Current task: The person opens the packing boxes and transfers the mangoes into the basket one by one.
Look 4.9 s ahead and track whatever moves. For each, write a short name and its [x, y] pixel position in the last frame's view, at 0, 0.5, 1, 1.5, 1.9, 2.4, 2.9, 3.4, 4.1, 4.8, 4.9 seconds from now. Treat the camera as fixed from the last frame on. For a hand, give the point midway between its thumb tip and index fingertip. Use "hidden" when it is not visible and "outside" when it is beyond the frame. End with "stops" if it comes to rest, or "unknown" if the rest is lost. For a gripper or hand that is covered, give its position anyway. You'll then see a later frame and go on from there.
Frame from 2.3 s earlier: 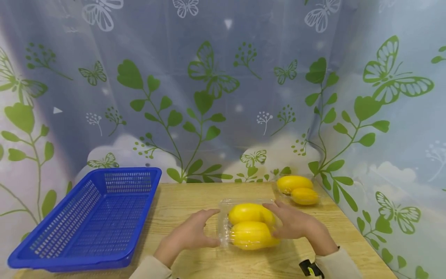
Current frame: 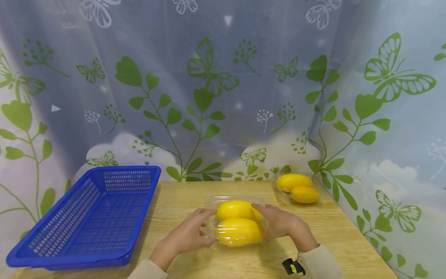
right hand: [256, 218] [253, 218] [251, 218] stops

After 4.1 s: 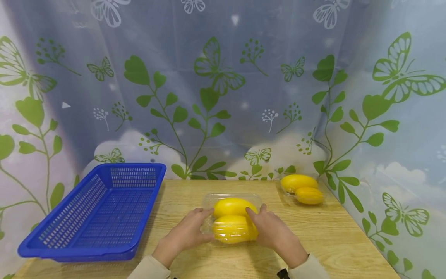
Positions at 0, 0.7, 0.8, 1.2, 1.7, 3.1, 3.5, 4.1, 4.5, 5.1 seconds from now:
right hand: [253, 218] [252, 217] [252, 217] [252, 216] [251, 216] [250, 219] [251, 218] [251, 215] [251, 216] [266, 204]

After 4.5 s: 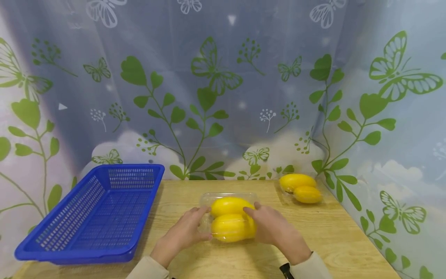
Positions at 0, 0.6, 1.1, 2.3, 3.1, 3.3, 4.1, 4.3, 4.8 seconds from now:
left hand: [213, 219] [213, 218] [213, 218] [212, 218] [212, 216] [213, 216] [215, 211] [215, 209] [216, 206]
right hand: [250, 216] [264, 204] [259, 209] stops

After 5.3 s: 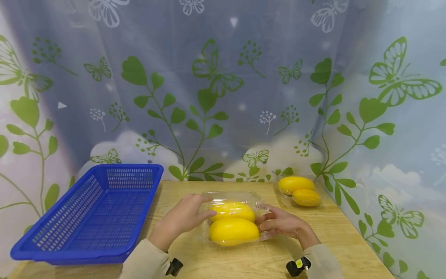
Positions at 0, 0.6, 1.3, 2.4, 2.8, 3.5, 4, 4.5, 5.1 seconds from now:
clear plastic clamshell box: [232, 219] [231, 218] [231, 214] stops
left hand: [216, 203] [216, 198] [210, 179] [204, 182] [203, 182] [201, 182] [199, 185] [200, 188] [202, 190]

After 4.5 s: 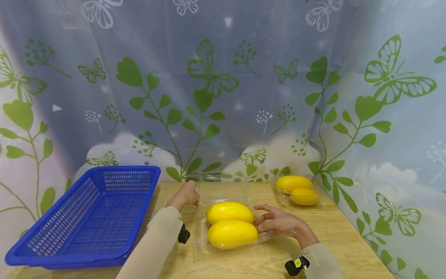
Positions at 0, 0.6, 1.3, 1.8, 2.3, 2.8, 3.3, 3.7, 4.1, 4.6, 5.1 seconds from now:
left hand: [198, 189] [199, 191] [215, 189] [229, 202] [236, 218] [237, 224] stops

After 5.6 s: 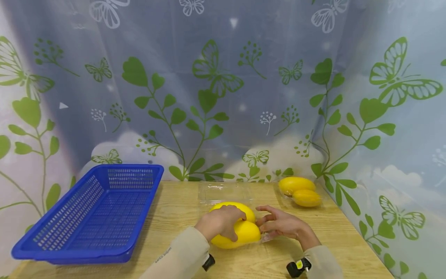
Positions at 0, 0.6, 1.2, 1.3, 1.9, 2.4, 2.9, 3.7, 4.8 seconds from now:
yellow mango: [236, 235] [236, 234] [236, 234] [236, 234] [237, 234] [237, 234] [237, 233] [236, 228] [230, 223]
left hand: [241, 226] [242, 226] [242, 226] [242, 226] [242, 226] [242, 226] [243, 225] [241, 220] [233, 215]

